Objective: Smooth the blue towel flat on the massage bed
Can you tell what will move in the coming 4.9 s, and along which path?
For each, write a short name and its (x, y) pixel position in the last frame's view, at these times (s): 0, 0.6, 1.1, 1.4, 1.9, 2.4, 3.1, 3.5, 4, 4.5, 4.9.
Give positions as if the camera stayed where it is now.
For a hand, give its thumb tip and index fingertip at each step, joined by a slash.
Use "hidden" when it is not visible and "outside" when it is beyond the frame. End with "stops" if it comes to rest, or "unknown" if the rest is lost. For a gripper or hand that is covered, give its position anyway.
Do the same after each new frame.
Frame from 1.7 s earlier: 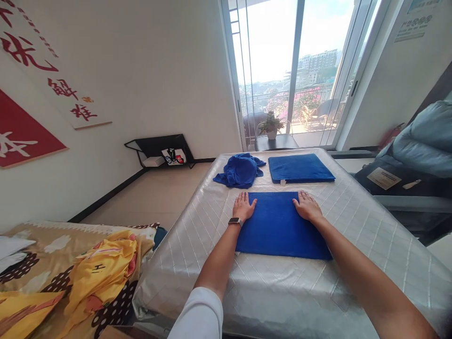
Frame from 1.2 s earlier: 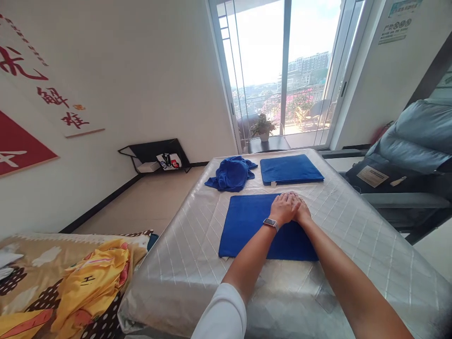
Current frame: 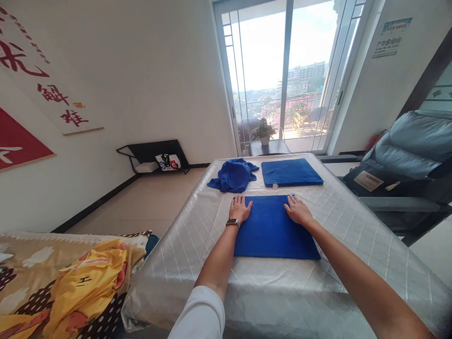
left hand: (251, 202)/(243, 196) (261, 199)/(256, 193) (278, 206)/(272, 199) (247, 206)/(239, 199) (247, 206)/(239, 199) (299, 220)/(292, 207) (244, 225)/(234, 215) (255, 226)/(245, 214) (281, 247)/(276, 228) (243, 248)/(232, 230) (241, 249)/(231, 232)
right hand: (285, 206)/(289, 198) (285, 205)/(289, 196) (285, 205)/(289, 197) (285, 205)/(289, 197) (289, 220)/(292, 209) (292, 222)/(291, 211) (292, 222)/(292, 209) (295, 247)/(297, 231) (295, 247)/(297, 231) (295, 247)/(297, 231) (296, 244)/(297, 228)

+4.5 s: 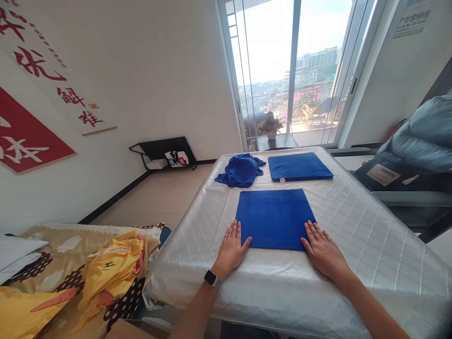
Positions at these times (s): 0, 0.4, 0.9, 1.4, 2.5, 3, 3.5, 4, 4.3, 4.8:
left hand: (251, 238)/(240, 222) (250, 240)/(240, 224) (256, 226)/(244, 215) (291, 216)/(284, 204) (254, 209)/(244, 201) (253, 209)/(245, 199) (305, 203)/(300, 194) (267, 196)/(263, 190) (255, 196)/(248, 190) (255, 196)/(249, 190)
right hand: (303, 238)/(305, 224) (304, 236)/(305, 221) (297, 213)/(300, 203) (297, 214)/(301, 203) (294, 198)/(297, 190) stops

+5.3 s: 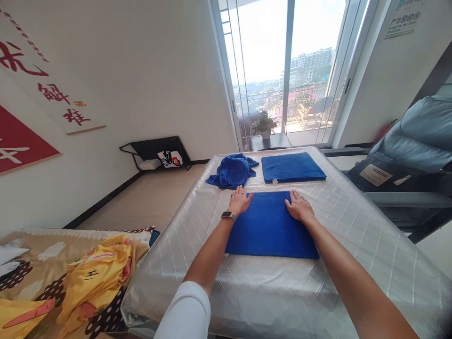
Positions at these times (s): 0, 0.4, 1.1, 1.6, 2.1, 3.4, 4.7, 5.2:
left hand: (254, 194)/(246, 189) (298, 202)/(294, 193) (250, 201)/(241, 195) (249, 200)/(240, 195) (267, 203)/(258, 194) (244, 217)/(235, 208) (242, 238)/(234, 222) (238, 245)/(230, 228)
right hand: (286, 200)/(291, 192) (290, 204)/(291, 193) (286, 200)/(292, 192) (285, 213)/(288, 202) (286, 216)/(292, 205) (291, 226)/(292, 212) (292, 238)/(294, 222) (293, 238)/(294, 223)

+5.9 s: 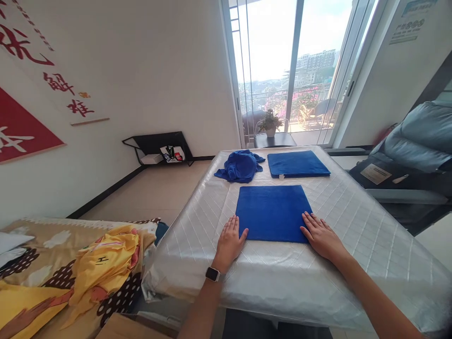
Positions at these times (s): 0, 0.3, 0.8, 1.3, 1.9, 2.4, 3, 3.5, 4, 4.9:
left hand: (247, 230)/(239, 217) (245, 230)/(239, 217) (264, 222)/(258, 209) (288, 213)/(279, 202) (253, 207)/(243, 199) (253, 207)/(243, 200) (298, 201)/(291, 193) (263, 191)/(256, 186) (256, 190)/(248, 186) (305, 193)/(300, 187)
right hand: (303, 229)/(302, 216) (297, 212)/(297, 202) (296, 212)/(297, 203) (297, 213)/(298, 203) (298, 212)/(299, 202) (292, 194)/(294, 187) (293, 196)/(295, 188) (292, 194)/(296, 187) (292, 195)/(296, 188) (294, 199)/(294, 188)

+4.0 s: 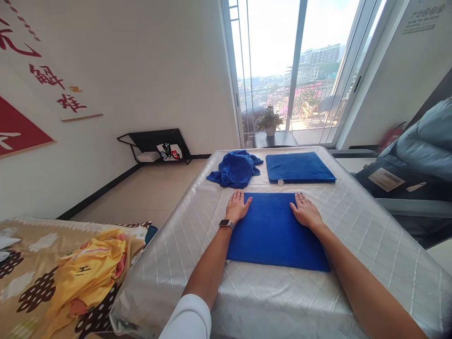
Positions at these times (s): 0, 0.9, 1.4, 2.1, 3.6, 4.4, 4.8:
left hand: (251, 198)/(242, 191) (307, 203)/(301, 195) (253, 201)/(246, 194) (246, 201)/(237, 195) (251, 217)/(239, 205) (255, 211)/(246, 202) (308, 225)/(299, 211)

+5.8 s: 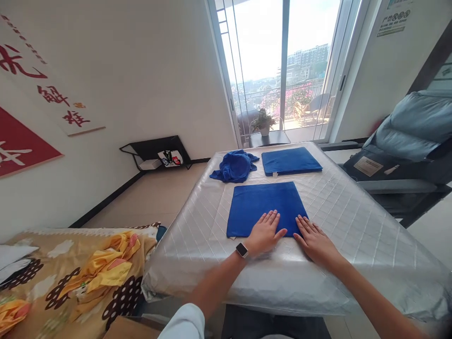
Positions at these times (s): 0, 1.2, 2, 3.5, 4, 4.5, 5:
left hand: (285, 231)/(281, 215) (242, 230)/(235, 217) (254, 215)/(246, 207) (247, 196)/(240, 192) (265, 195)/(259, 190) (278, 190)/(273, 184) (251, 190)/(243, 186)
right hand: (294, 236)/(295, 221) (294, 236)/(296, 220) (287, 201)/(290, 193) (283, 191)/(287, 184) unknown

